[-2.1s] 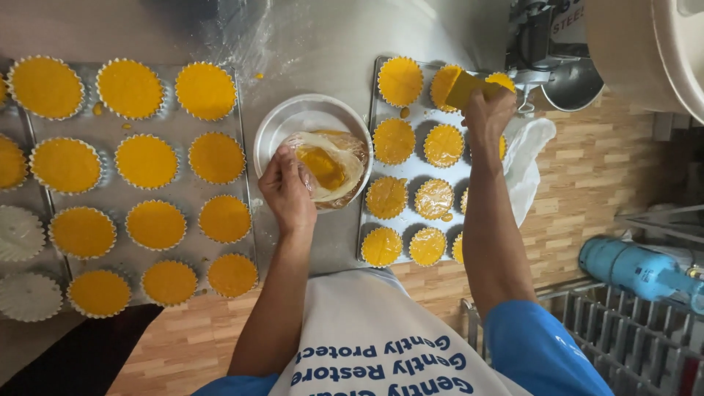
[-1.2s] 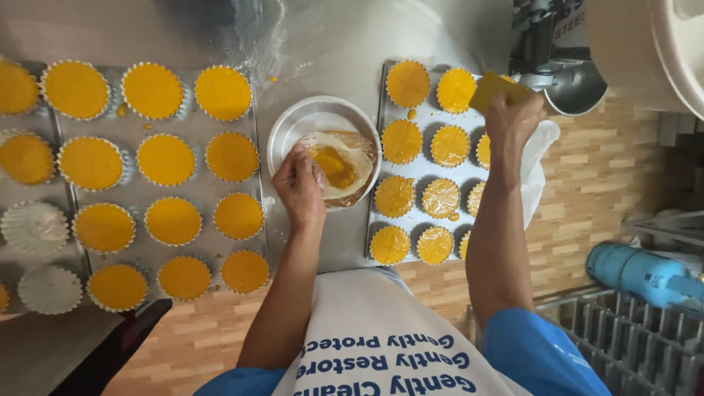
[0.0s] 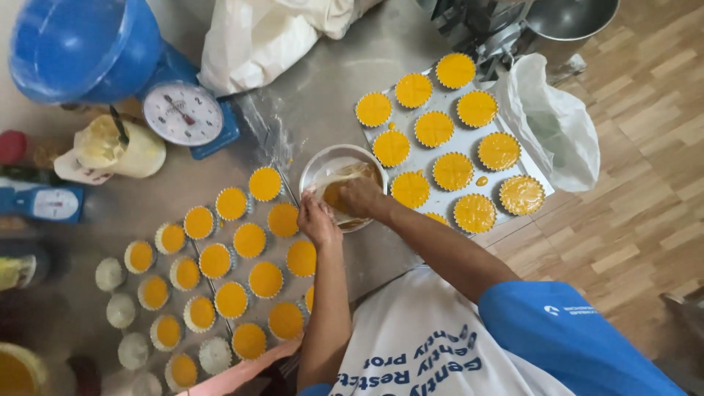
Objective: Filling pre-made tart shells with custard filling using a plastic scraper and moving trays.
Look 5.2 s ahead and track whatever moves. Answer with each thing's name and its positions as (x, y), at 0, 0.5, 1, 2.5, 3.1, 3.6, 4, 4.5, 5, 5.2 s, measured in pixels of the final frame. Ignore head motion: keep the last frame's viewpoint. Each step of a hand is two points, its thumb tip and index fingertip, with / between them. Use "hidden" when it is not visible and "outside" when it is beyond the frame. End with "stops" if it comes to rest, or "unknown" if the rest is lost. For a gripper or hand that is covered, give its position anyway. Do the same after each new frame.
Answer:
yellow plastic scraper: (339, 196) (354, 196) (534, 187) (550, 190) (394, 187) (344, 198) (409, 169) (512, 147) (504, 152) (505, 153)
right hand: (342, 204)/(346, 201) (366, 185)/(367, 182) (541, 190)/(536, 186) (562, 196)/(558, 184) (409, 189)/(402, 177) (357, 202)/(353, 198) (423, 166)/(423, 164) (524, 150)/(524, 148) (519, 154)/(525, 156) (519, 155)/(524, 158)

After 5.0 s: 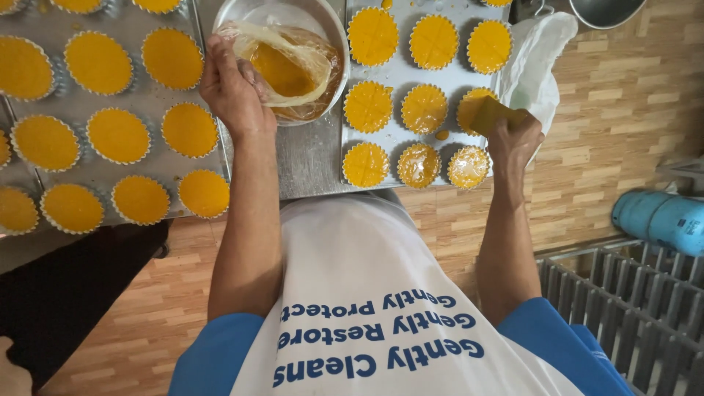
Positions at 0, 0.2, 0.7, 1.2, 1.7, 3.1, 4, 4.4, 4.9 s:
yellow plastic scraper: (492, 117) (491, 118) (519, 118) (437, 86) (275, 68) (502, 52) (549, 43) (513, 52) (508, 52)
left hand: (216, 45)/(235, 37) (216, 44)/(236, 36) (216, 40)/(234, 34) (228, 38)/(246, 52) (232, 50)/(249, 54) (211, 42)/(236, 41) (218, 41)/(238, 36) (220, 41)/(238, 42) (216, 43)/(234, 41)
right hand: (504, 127)/(509, 134) (502, 128)/(506, 134) (528, 125)/(518, 128) (447, 94)/(441, 93) (288, 81)/(287, 77) (518, 54)/(513, 54) (558, 60)/(568, 37) (523, 63)/(528, 49) (518, 59)/(537, 55)

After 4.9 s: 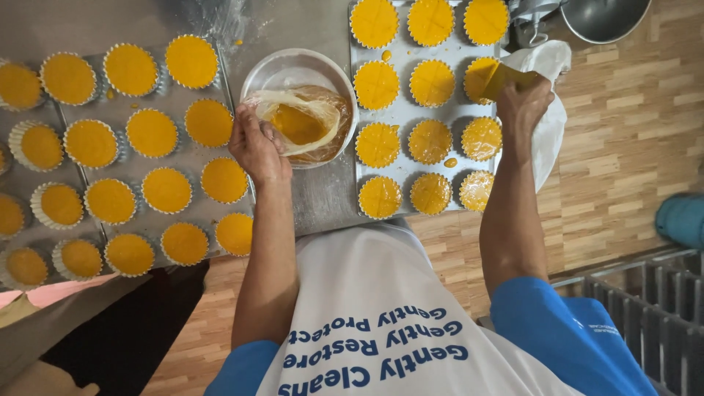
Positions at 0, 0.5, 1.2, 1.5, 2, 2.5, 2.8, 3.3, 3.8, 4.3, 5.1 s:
yellow plastic scraper: (503, 82) (501, 82) (498, 80) (499, 80) (536, 75) (511, 80) (355, 115) (297, 126) (393, 76) (509, 11) (500, 15)
right hand: (513, 88)/(531, 82) (510, 87)/(508, 89) (500, 84)/(502, 84) (505, 86)/(501, 83) (548, 83)/(555, 71) (516, 88)/(536, 80) (371, 119)/(372, 102) (303, 134)/(309, 132) (415, 79)/(411, 76) (516, 9)/(521, 2) (507, 14)/outside

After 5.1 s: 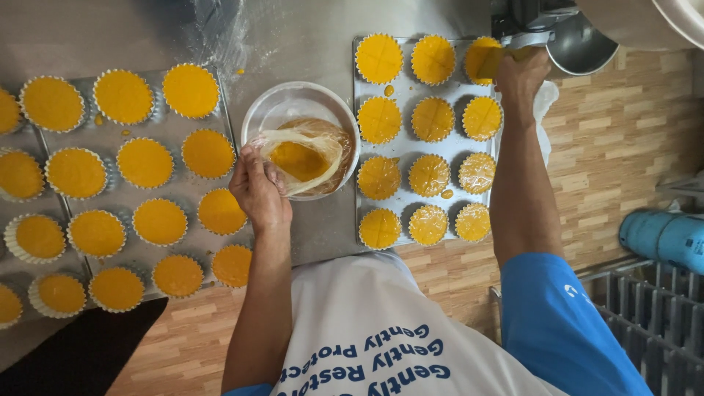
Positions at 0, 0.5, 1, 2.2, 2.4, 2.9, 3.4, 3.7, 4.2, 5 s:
yellow plastic scraper: (500, 61) (501, 60) (525, 52) (325, 144) (332, 135) (312, 120) (295, 40) outside outside outside
clear plastic bag of yellow liquid: (304, 160) (303, 161) (311, 169) (312, 159) (309, 155) (290, 136) (260, 36) outside outside outside
round metal pan: (300, 141) (300, 141) (300, 141) (300, 141) (300, 141) (300, 141) (281, 75) (241, 9) outside outside
left hand: (247, 151)/(265, 153) (247, 151)/(264, 168) (256, 154)/(267, 154) (275, 117)/(274, 111) (279, 94)/(289, 97) (262, 61)/(270, 65) outside outside outside outside
right hand: (508, 60)/(515, 48) (512, 57)/(520, 47) (531, 62)/(540, 54) (334, 156)/(326, 149) (341, 143)/(337, 138) (322, 127)/(321, 124) (300, 44)/(302, 42) outside outside outside

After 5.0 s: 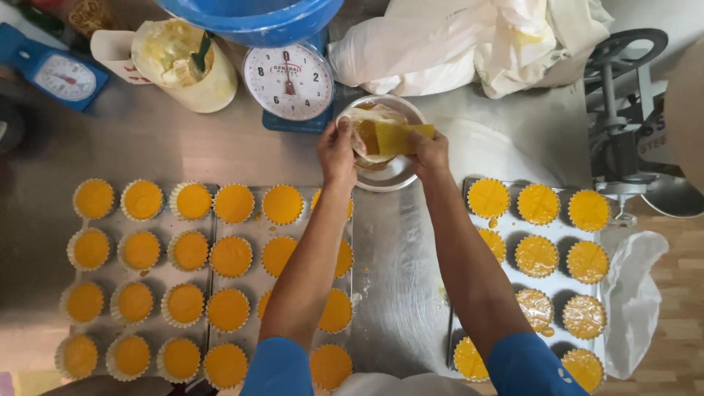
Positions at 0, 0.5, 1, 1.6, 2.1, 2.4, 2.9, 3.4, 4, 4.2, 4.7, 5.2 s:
yellow plastic scraper: (398, 139) (381, 135) (401, 110) (419, 141) (394, 182) (388, 185) stops
clear plastic bag of yellow liquid: (372, 136) (374, 139) (378, 133) (372, 134) (372, 135) (372, 137) (387, 131) (389, 132) (387, 134) (376, 133) stops
metal tray of twelve filled tart shells: (280, 283) (280, 283) (280, 283) (280, 283) (280, 283) (280, 283) (280, 283) (280, 283) (280, 283) (280, 283) (280, 283) (283, 258)
left hand: (345, 119)/(348, 117) (353, 119)/(359, 120) (346, 108)/(353, 107) (343, 100)/(348, 100) (335, 99)/(340, 99) (337, 99)/(342, 99) (346, 99)/(349, 99) (352, 99)/(349, 96) (354, 110)/(347, 106) (333, 145)/(334, 132) (280, 376)/(279, 370) (277, 376)/(262, 371)
right hand: (409, 131)/(417, 128) (390, 131)/(393, 122) (421, 111)/(418, 105) (435, 145)/(429, 143) (409, 198)/(399, 175) (391, 133)/(398, 131) (439, 108)/(451, 104) (433, 111)/(432, 102) (439, 106)/(437, 98) (451, 112)/(452, 98) (391, 239)/(385, 233) (378, 275)/(370, 269)

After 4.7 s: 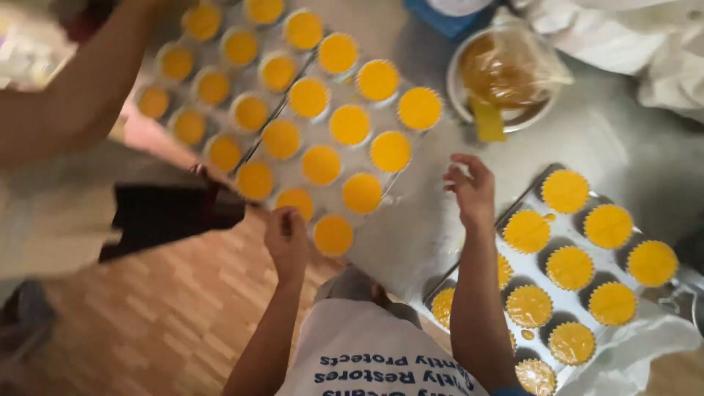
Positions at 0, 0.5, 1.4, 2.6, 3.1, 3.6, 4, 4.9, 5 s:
metal tray of twelve filled tart shells: (336, 145) (340, 142) (323, 206) (380, 310) (532, 297) (556, 284) stops
left hand: (297, 215)/(299, 211) (285, 224)/(274, 215) (262, 277)/(267, 270) outside outside/(450, 372) (512, 383)/(491, 355) (516, 387)/(498, 361) (515, 385)/(488, 361) (513, 384)/(485, 363)
right hand: (457, 169)/(455, 160) (430, 186)/(426, 176) (358, 109)/(369, 117) (432, 214)/(435, 214) (663, 227)/(647, 227) (691, 217)/(669, 215) (673, 212)/(652, 211) (664, 211)/(640, 211) (666, 211)/(640, 212)

